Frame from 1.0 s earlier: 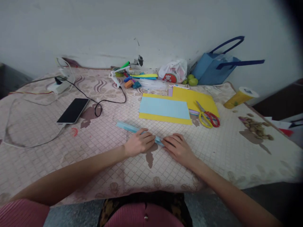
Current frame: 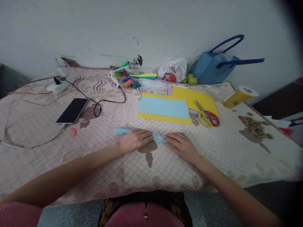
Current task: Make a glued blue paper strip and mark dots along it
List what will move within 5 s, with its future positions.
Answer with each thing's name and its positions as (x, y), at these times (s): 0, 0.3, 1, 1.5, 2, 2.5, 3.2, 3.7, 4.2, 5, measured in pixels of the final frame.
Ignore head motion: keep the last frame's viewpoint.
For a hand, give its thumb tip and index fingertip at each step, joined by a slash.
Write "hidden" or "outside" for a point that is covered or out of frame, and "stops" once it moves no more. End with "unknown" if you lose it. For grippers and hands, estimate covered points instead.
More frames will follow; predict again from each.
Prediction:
left hand: (148, 140)/(153, 138) (142, 139)/(147, 136) (147, 141)/(148, 137) (148, 138)/(146, 139) (148, 139)/(150, 136) (147, 142)/(149, 140) (131, 141)/(137, 138) (118, 139)/(123, 133) (116, 139)/(119, 136) (112, 131)/(110, 134)
right hand: (171, 144)/(164, 139) (170, 141)/(164, 136) (166, 140)/(160, 135) (166, 140)/(161, 133) (166, 138)/(161, 136) (167, 139)/(161, 137) (169, 140)/(162, 136) (167, 136)/(161, 131) (170, 136)/(171, 131) (169, 131)/(170, 133)

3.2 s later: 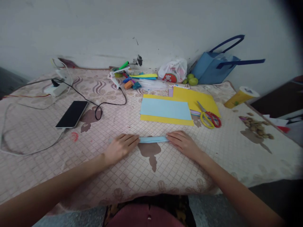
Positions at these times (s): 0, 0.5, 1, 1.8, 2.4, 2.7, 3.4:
folded light blue paper strip: (143, 140) (142, 138) (144, 138) (142, 137) (125, 134) (121, 135) (125, 137)
left hand: (134, 145)/(141, 141) (121, 143)/(126, 136) (119, 143)/(122, 140) (114, 135)/(113, 139) (91, 141)/(90, 146) (86, 145)/(86, 148) (86, 147)/(87, 150)
right hand: (172, 143)/(165, 138) (170, 138)/(164, 134) (174, 139)/(174, 134) (172, 134)/(173, 136) (151, 110)/(150, 112) (128, 90)/(129, 91) unknown

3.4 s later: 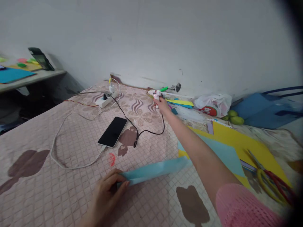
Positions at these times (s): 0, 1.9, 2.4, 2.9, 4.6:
folded light blue paper strip: (155, 170) (139, 158) (137, 164) (137, 164) (146, 182)
white hot glue gun: hidden (258, 125) (229, 127) (239, 122) (228, 140)
white power strip with plugs: (106, 100) (106, 100) (106, 100) hidden (131, 104)
left hand: (127, 183)/(127, 187) (126, 197)/(123, 193) (123, 135)/(122, 128) unknown

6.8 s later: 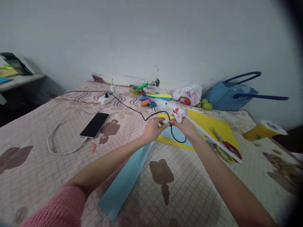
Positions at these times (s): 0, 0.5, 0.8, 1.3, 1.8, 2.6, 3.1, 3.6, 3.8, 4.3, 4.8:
white hot glue gun: (176, 113) (177, 114) (177, 115) (184, 113) (187, 117) (184, 122) (183, 123) (182, 124) (184, 124) (182, 123) (185, 121)
left hand: (169, 124)/(167, 121) (168, 117)/(165, 119) (167, 118)/(167, 118) (156, 121)/(152, 128) (87, 80)/(90, 84) (109, 84)/(107, 89) (86, 97)/(83, 99) (70, 116)/(71, 115) (53, 103)/(51, 92) (87, 118)/(85, 106) (112, 126)/(111, 127)
right hand: (170, 120)/(172, 120) (169, 123)/(170, 119) (169, 123)/(170, 120) (174, 121)/(176, 121) (177, 124)/(180, 121) (175, 128)/(176, 127) (174, 129)/(175, 127) (173, 131)/(175, 127) (173, 131)/(175, 127) (174, 130)/(176, 128) (177, 126)/(178, 127)

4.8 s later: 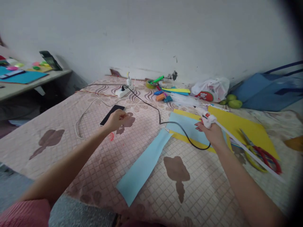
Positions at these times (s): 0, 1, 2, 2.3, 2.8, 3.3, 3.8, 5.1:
folded light blue paper strip: (145, 163) (145, 163) (142, 152) (140, 151) (139, 150) (138, 152) stops
white hot glue gun: (206, 118) (225, 126) (197, 148) (189, 156) (181, 145) (158, 139) (157, 137) (164, 132)
left hand: (128, 117)/(127, 119) (144, 132)/(147, 120) (145, 165)/(153, 161) (142, 156)/(151, 152) (142, 151)/(147, 151) (141, 154)/(146, 153) (141, 159)/(150, 154) (130, 174)/(143, 161)
right hand: (197, 123)/(197, 124) (213, 130)/(218, 126) (193, 153)/(192, 148) (187, 162)/(185, 157) (177, 149)/(177, 145) (158, 146)/(157, 141) (157, 145)/(155, 140) (163, 138)/(162, 134)

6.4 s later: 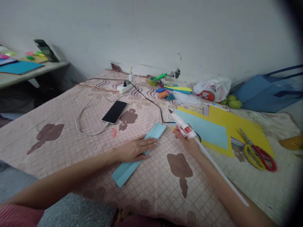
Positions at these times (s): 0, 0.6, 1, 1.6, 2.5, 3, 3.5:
white hot glue gun: hidden (178, 137) (173, 137) (179, 140) (187, 132) (187, 129) (179, 126)
left hand: (147, 159)/(158, 148) (151, 148)/(159, 144) (151, 147)/(158, 144) (152, 145)/(157, 143) (151, 146)/(158, 144) (151, 146)/(158, 143) (194, 154)/(205, 148)

